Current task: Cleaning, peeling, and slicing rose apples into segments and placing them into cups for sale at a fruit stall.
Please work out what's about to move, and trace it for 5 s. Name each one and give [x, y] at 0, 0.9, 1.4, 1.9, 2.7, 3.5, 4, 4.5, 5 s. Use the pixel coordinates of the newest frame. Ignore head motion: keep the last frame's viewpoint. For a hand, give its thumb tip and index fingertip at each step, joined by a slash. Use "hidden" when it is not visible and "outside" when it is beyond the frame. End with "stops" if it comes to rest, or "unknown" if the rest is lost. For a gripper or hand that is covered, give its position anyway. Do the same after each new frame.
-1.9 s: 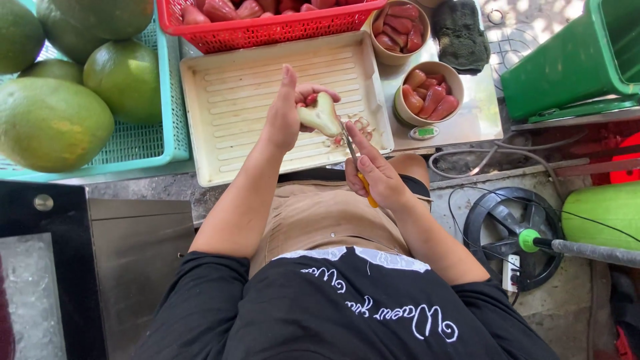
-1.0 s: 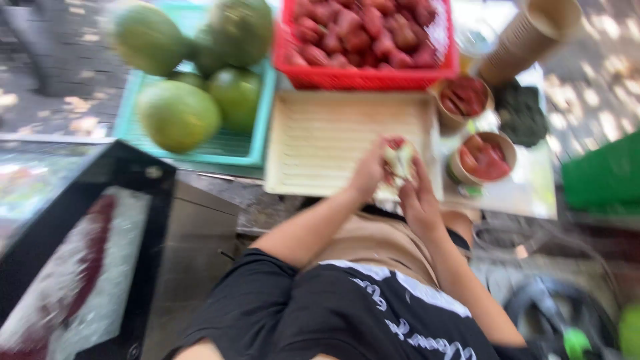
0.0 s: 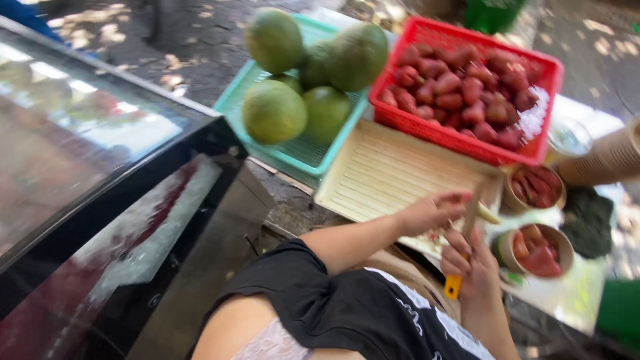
yellow-handled knife: [463, 243] [459, 222] [461, 218] [464, 225] [567, 276] [582, 227] [447, 232] [454, 220] [467, 222]
rose apple piece: [480, 212] [446, 213] [443, 222] [432, 203] [557, 243] [553, 237] stops
rose apple wedge: hidden hidden hidden hidden [448, 231] [440, 234] [445, 208] [439, 213] [414, 200]
left hand: [460, 209]/[471, 195] [443, 197]/[464, 201] [445, 205]/[457, 214] [435, 189]/[449, 196] [462, 249]/[469, 219] [449, 221]/[463, 222] [440, 192]/[457, 194] [438, 195]/[452, 197] [410, 188]/[421, 186]
right hand: [479, 229]/[461, 221] [457, 234]/[474, 205] [461, 226]/[465, 211] [461, 239]/[458, 220] [553, 240]/[564, 240] [557, 230]/[574, 227] [448, 243]/[458, 218] [452, 229]/[459, 208] [459, 238]/[460, 216]

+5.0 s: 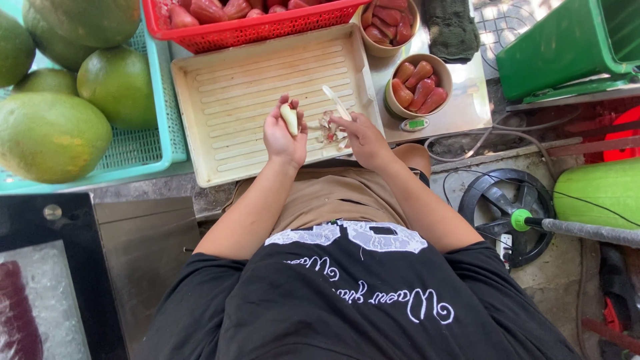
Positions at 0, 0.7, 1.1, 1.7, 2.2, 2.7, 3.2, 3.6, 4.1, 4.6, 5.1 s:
yellow-handled knife: [343, 112] [462, 72] [452, 65] [406, 122] [463, 141] [481, 132] [465, 72] [444, 80] [464, 77] [454, 107] [452, 109]
rose apple wedge: [289, 119] [444, 77] [436, 74] [392, 101] [454, 115] [467, 103] [450, 79] [440, 81] stops
left hand: [278, 109]/[286, 100] [322, 117]/[333, 109] [326, 119]/[339, 115] [387, 111]/[388, 93] [442, 125]/[442, 94] [427, 83]/[431, 72] [417, 100]/[425, 85] [417, 102]/[422, 83] [408, 103]/[414, 84] [408, 99]/[405, 92] [409, 90]/[409, 88]
right hand: [346, 131]/[333, 110] [450, 84]/[452, 78] [439, 78]/[444, 78] [386, 120]/[392, 102] [441, 130]/[439, 118] [466, 112]/[477, 101] [443, 83]/[458, 80] [437, 87]/[447, 89] [446, 86]/[453, 86] [442, 109]/[444, 107] [438, 112]/[440, 108]

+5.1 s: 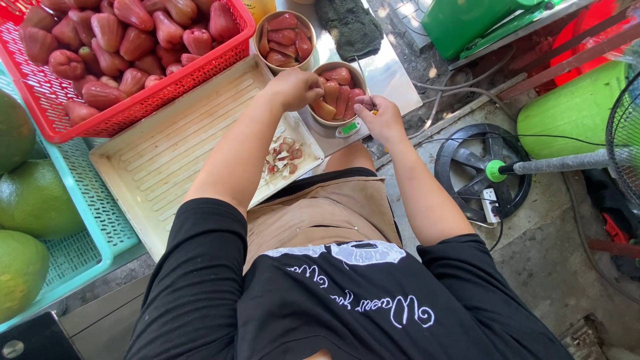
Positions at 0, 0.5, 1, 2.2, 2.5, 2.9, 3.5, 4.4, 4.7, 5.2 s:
yellow-handled knife: [369, 98] [345, 92] [328, 93] [312, 166] [318, 186] [323, 183] [276, 157] [281, 130] [281, 139] [267, 182]
red rose apple: hidden hidden hidden hidden hidden hidden [172, 122] [234, 155] stops
left hand: [319, 96]/[319, 92] [318, 101]/[318, 97] [314, 104]/[311, 99] [242, 161]/[234, 150] [128, 92]/[97, 90] [129, 99]/[110, 88] [179, 127]/[165, 104] [210, 154]/[235, 137] [216, 153]/[230, 139] [195, 159]/[228, 137]
right hand: [357, 106]/[358, 100] [335, 105]/[339, 95] [327, 106]/[338, 104] [317, 187]/[320, 161] [317, 207]/[317, 175] [320, 202]/[324, 197] [287, 170]/[277, 139] [290, 143]/[282, 125] [288, 156]/[278, 128] [261, 179]/[247, 147]

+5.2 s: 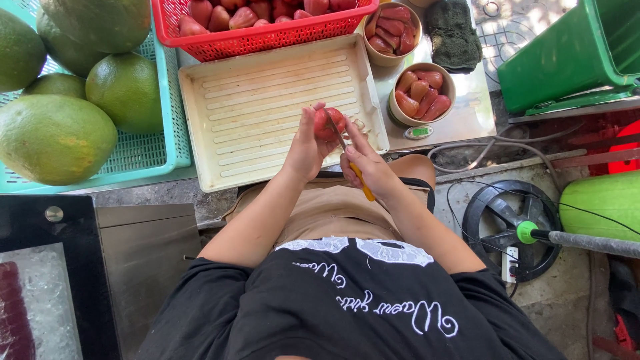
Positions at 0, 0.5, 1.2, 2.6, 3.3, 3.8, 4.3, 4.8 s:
yellow-handled knife: [348, 155] [341, 148] [342, 145] [337, 145] [334, 140] [338, 147] [351, 150] [339, 143]
left hand: [298, 109]/[324, 104] [343, 126]/[326, 109] [346, 130]/[335, 109] [282, 92]/[323, 94] [301, 105]/[331, 105] [304, 108]/[341, 107] [323, 119]/[335, 107] [312, 115]/[331, 109]
right hand: [347, 149]/[342, 118] [339, 153]/[342, 123] [339, 153]/[345, 122] [347, 159]/[339, 133] [336, 147]/[344, 113] [338, 148]/[342, 114] [362, 137]/[345, 146] [340, 152]/[339, 121]

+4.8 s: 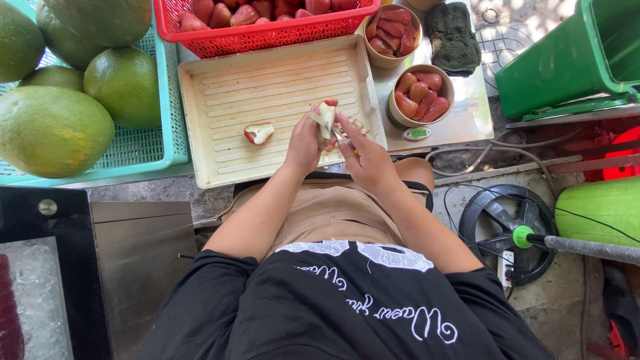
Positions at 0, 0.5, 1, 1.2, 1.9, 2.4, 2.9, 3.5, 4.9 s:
yellow-handled knife: [341, 137] [351, 128] [364, 119] [371, 132] [447, 93] [397, 110] [333, 131] [349, 135] [438, 70]
red rose apple: [325, 117] [329, 124] [332, 125] [355, 131] [428, 108] stops
rose apple wedge: hidden hidden [323, 131] [341, 139] [343, 136] [339, 134] [324, 124] [323, 125] [433, 83]
left hand: [314, 109]/[333, 104] [317, 110]/[333, 111] [340, 133]/[333, 111] [356, 150]/[351, 113] [360, 142]/[355, 119] [329, 118]/[340, 110] [314, 106]/[329, 102] [307, 113]/[313, 103] [319, 115]/[319, 110]
right hand: [342, 147]/[342, 114] [349, 121]/[339, 109] [355, 130]/[367, 102] [351, 136]/[353, 127] [432, 105]/[440, 100] [428, 104]/[429, 91] [342, 148]/[336, 118] [351, 140]/[343, 135] [424, 91]/[433, 94]

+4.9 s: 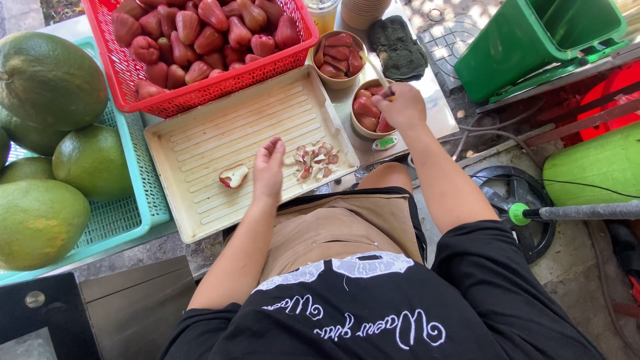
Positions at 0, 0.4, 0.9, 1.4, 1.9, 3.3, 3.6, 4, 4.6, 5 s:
yellow-handled knife: [382, 80] [346, 174] [337, 183] [311, 184] [300, 169] [284, 141] [302, 131] [308, 139] [402, 83] [399, 82]
rose apple half: [233, 177] [242, 176] [241, 141] [272, 141] [281, 154] [279, 153] [266, 141] [279, 144] [386, 97] [388, 98]
left hand: [281, 145]/[281, 139] [252, 186]/[238, 163] [213, 140]/[231, 123] [234, 124]/[278, 115] [246, 138]/[284, 129] [267, 141]/[286, 131] [253, 135]/[268, 127] [283, 139]/[281, 139] [286, 143]/[291, 146] [287, 146]/[293, 148]
right hand: [374, 102]/[384, 103] [341, 181]/[338, 176] [337, 176]/[323, 163] [315, 182]/[302, 153] [297, 170]/[296, 137] [295, 156]/[285, 133] [309, 147]/[300, 128] [294, 153]/[297, 132] [394, 95]/[393, 93] [397, 90]/[395, 89]

